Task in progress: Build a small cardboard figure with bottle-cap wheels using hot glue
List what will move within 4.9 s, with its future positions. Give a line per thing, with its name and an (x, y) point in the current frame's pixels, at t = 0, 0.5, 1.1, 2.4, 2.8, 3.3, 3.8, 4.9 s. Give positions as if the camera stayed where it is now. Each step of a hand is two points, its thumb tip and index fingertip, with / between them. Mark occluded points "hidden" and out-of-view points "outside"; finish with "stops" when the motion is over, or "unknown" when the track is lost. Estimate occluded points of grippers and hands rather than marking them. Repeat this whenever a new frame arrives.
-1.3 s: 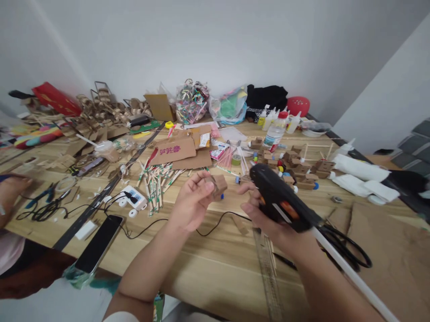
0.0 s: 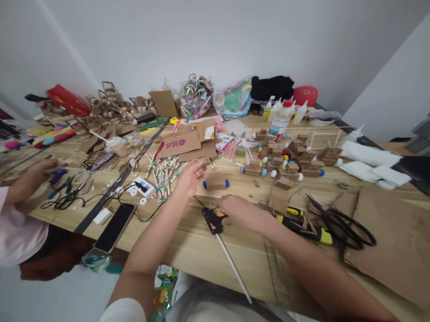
small folded cardboard box: (204, 165) (215, 168) (217, 174) (217, 173) (214, 173) (214, 174) (211, 169) (205, 168)
left hand: (206, 160)/(198, 162) (213, 167)/(207, 169) (219, 175)/(211, 174) (221, 177)/(212, 175) (209, 177)/(204, 169) (212, 182)/(214, 170) (209, 173)/(206, 164) (203, 165)/(205, 167)
right hand: (224, 222)/(217, 214) (212, 180)/(209, 165) (213, 180)/(210, 167) (215, 180)/(213, 165) (215, 181)/(213, 166) (215, 181)/(213, 166) (214, 172)/(218, 158) (234, 148)/(239, 168)

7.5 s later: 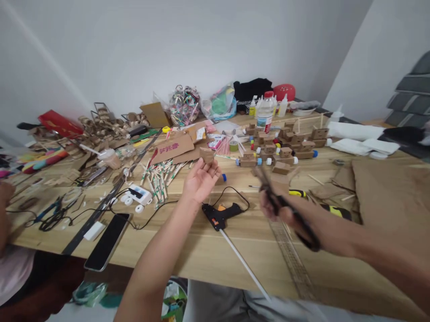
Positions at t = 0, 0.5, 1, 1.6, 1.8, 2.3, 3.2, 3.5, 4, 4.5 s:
small folded cardboard box: (207, 157) (185, 151) (191, 151) (188, 156) stops
large black scissors: (281, 205) (208, 184) (211, 180) (216, 173) (220, 173) stops
left hand: (201, 158)/(204, 152) (182, 155)/(185, 154) (190, 154)/(196, 155) (193, 154)/(187, 152) (196, 153)/(186, 152) (192, 151)/(188, 155) (198, 160)/(192, 155) (198, 163)/(191, 154) (196, 163)/(186, 150) (197, 164)/(186, 149)
right hand: (265, 198)/(266, 210) (204, 191)/(207, 187) (210, 185)/(211, 181) (212, 181)/(220, 175) (215, 179)/(223, 176) (217, 177)/(226, 166) (221, 176)/(228, 169) (222, 180)/(227, 172) (221, 179)/(229, 172) (223, 176)/(230, 171)

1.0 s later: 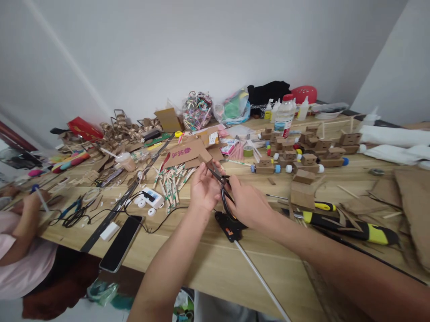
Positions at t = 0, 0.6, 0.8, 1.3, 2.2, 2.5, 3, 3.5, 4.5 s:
large black scissors: (224, 187) (231, 180) (235, 180) (240, 179) (241, 178) (239, 179) (237, 179) stops
left hand: (204, 159)/(210, 161) (207, 159)/(200, 158) (210, 159)/(200, 157) (206, 156)/(202, 161) (212, 166)/(206, 160) (213, 169)/(205, 160) (210, 169)/(200, 156) (212, 170)/(200, 154) (209, 167)/(198, 154)
right hand: (224, 192)/(225, 188) (227, 188)/(235, 182) (230, 186)/(238, 183) (232, 184)/(241, 173) (236, 183)/(244, 176) (237, 187)/(242, 180) (236, 186)/(245, 179) (239, 183)/(246, 178) (231, 186)/(236, 180)

